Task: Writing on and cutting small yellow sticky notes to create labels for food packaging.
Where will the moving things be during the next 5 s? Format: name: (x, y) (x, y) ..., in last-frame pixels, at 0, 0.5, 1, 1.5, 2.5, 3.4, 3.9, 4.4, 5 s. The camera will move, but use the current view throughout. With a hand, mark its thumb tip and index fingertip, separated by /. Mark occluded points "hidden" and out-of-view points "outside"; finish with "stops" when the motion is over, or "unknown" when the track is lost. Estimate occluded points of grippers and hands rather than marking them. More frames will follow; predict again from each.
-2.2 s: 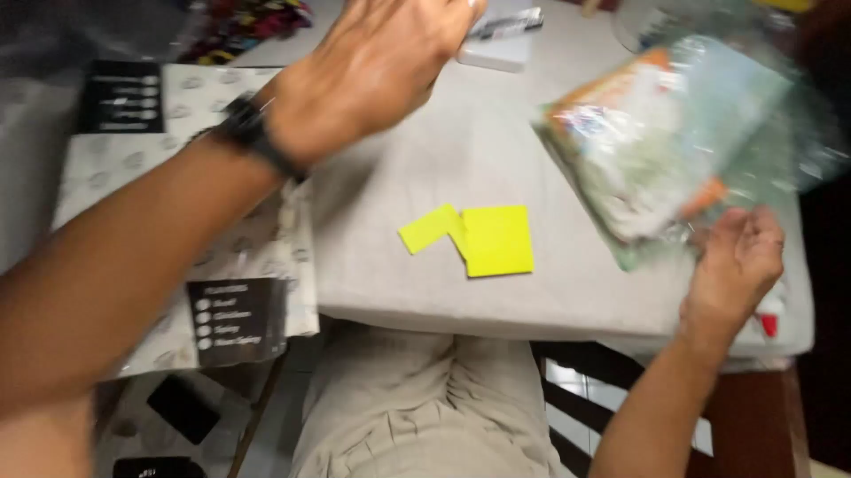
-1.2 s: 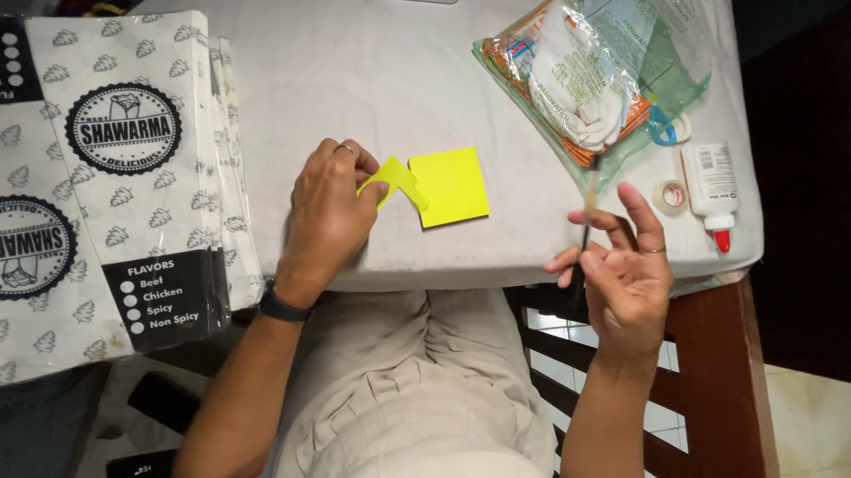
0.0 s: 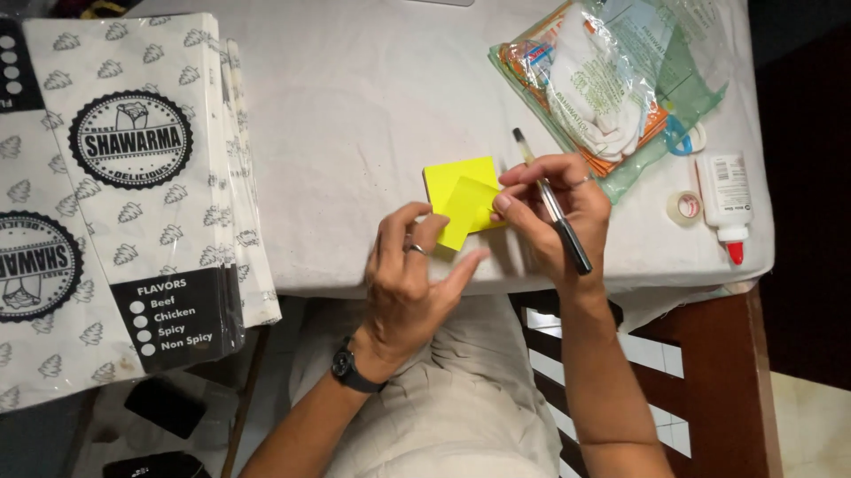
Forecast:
L-shaped yellow sticky note: (468, 210) (486, 205) (474, 184) (475, 185) (475, 185) (475, 185) (476, 185) (539, 235) (546, 244)
clear pen with black grip: (547, 194) (550, 199) (541, 212) (590, 200) (749, 269) (596, 210) (644, 249) (631, 260) (611, 297)
black pen cap: (573, 248) (583, 259) (534, 247) (548, 264) (455, 282) (439, 198) (465, 240) (530, 309) (520, 294)
left hand: (484, 247)/(445, 219) (468, 200)/(486, 174) (453, 204)/(450, 184) (533, 283)/(502, 251) (441, 295)/(447, 279) (454, 213)/(435, 198) (470, 225)/(457, 209) (532, 271)/(521, 274) (530, 264)/(513, 277)
right hand: (497, 195)/(522, 179) (497, 202)/(531, 184) (501, 182)/(526, 170) (536, 238)/(602, 166) (743, 249)/(713, 266) (569, 184)/(555, 175) (615, 218)/(606, 208) (590, 231)/(592, 221) (545, 278)/(561, 254)

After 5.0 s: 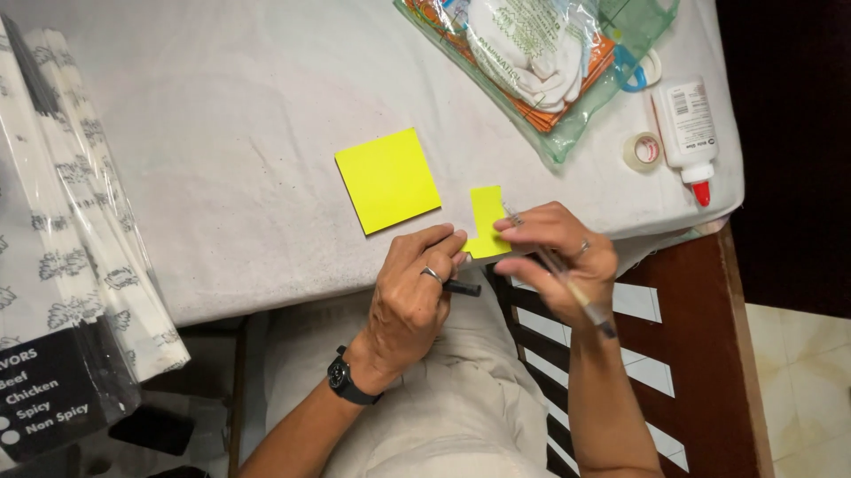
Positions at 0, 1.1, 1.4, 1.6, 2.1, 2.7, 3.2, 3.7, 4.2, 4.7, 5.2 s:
L-shaped yellow sticky note: (488, 223) (499, 235) (501, 200) (489, 209) stops
clear pen with black grip: (564, 275) (587, 257) (588, 271) (579, 263) (572, 256) (575, 268) stops
black pen cap: (461, 288) (430, 239) (456, 296) (466, 286) (463, 258) (458, 250) stops
left hand: (468, 252)/(453, 268) (469, 239)/(444, 251) (473, 243)/(465, 266) (459, 246)/(458, 256) (459, 237)/(458, 246) (462, 241)/(455, 254) stops
right hand: (491, 262)/(504, 234) (515, 232)/(535, 221) (519, 222)/(533, 232) (520, 221)/(529, 217) (507, 243)/(516, 226) (492, 250)/(516, 260) (485, 247)/(509, 260) (487, 247)/(511, 260) (491, 247)/(516, 262) (500, 248)/(523, 262) (494, 244)/(519, 259)

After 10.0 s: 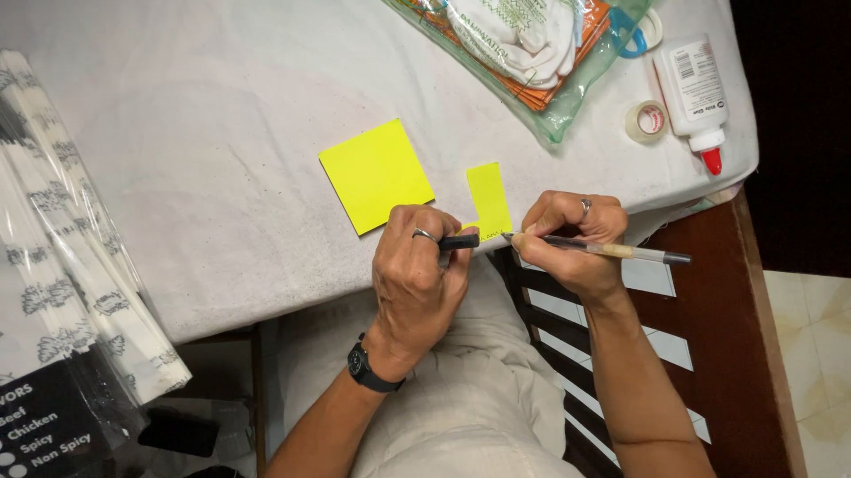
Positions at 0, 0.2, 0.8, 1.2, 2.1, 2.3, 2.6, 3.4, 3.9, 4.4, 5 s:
L-shaped yellow sticky note: (488, 200) (489, 201) (488, 201) (488, 201) (491, 209) (490, 213) (495, 228) (501, 234) (505, 237) (484, 230) (499, 208)
clear pen with black grip: (597, 247) (599, 246) (600, 245) (601, 246) (628, 226) (620, 199) (631, 158) (583, 221) (562, 240) (495, 96) (461, 86)
black pen cap: (459, 242) (458, 242) (458, 241) (457, 241) (457, 240) (470, 240) (453, 220) (467, 238) (472, 250) (427, 74) (390, 53)
left hand: (470, 226)/(455, 245) (468, 227)/(455, 245) (467, 228)/(454, 244) (467, 227)/(455, 245) (465, 228)/(455, 250) (455, 238)/(455, 249) (480, 242)/(449, 245) (492, 262)/(463, 269) (479, 256)/(460, 267) (449, 223)/(474, 192) (480, 165)/(483, 154)
right hand: (514, 231)/(536, 245) (518, 227)/(538, 240) (520, 227)/(542, 241) (521, 226)/(542, 239) (540, 215)/(563, 220) (532, 192)/(549, 173) (540, 190)/(543, 184) (501, 266)/(529, 251) (553, 271)/(551, 266) (501, 126)/(497, 141) (536, 118)/(504, 117)

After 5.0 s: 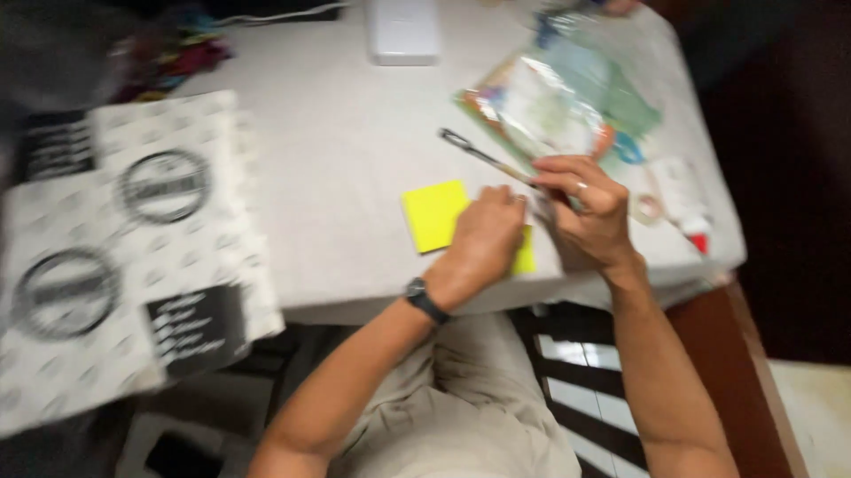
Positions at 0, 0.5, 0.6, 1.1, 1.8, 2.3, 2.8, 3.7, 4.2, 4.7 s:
L-shaped yellow sticky note: (524, 252) (519, 206) (520, 218) (484, 234) (458, 221) (463, 232) (464, 237) (461, 241) (439, 214) (436, 214)
blue and white scissors: (629, 147) (629, 147) (629, 147) (635, 147) (542, 293) (496, 290) (496, 291) (493, 295) (502, 277) (515, 273)
left hand: (511, 224)/(515, 217) (476, 188)/(457, 196) (477, 204)/(458, 206) (451, 229)/(461, 216) (462, 232)/(439, 217) (472, 243)/(447, 220) (474, 251)/(450, 225) (474, 256)/(450, 231) (448, 216)/(431, 196) (442, 208)/(428, 196)
right hand: (555, 186)/(532, 182) (696, 179)/(690, 172) (664, 164)/(660, 160) (668, 155)/(668, 150) (537, 322)/(524, 320) (488, 311)/(487, 306) (483, 304)/(484, 303) (482, 305)/(483, 311) (494, 294)/(494, 303) (507, 288)/(507, 300)

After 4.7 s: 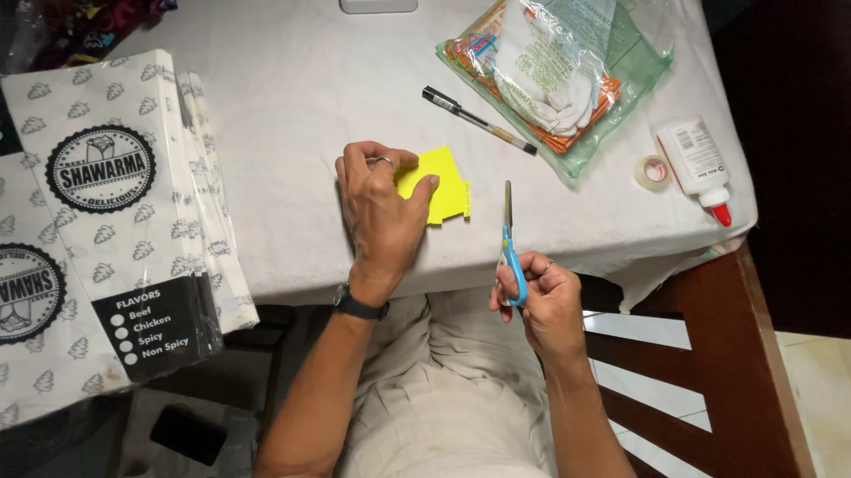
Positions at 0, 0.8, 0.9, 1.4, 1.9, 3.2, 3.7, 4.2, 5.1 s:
L-shaped yellow sticky note: (420, 187) (395, 161) (405, 166) (416, 178) (423, 186) (452, 190) (483, 212) (497, 216) (497, 232)
blue and white scissors: (509, 248) (555, 220) (560, 214) (545, 188) stops
left hand: (428, 179)/(412, 166) (380, 164)/(375, 150) (384, 158)/(377, 143) (388, 173)/(377, 162) (398, 175)/(387, 165) (436, 188)/(423, 177) (436, 207)/(410, 137) (466, 209)/(419, 193) (448, 218)/(416, 209)
right hand: (501, 264)/(502, 277) (563, 233)/(578, 208) (568, 228)/(573, 214) (477, 208)/(503, 202) (478, 172)/(477, 160) (481, 211)/(488, 187) (516, 231)/(525, 208) (531, 236)/(541, 213) (532, 250)/(541, 231)

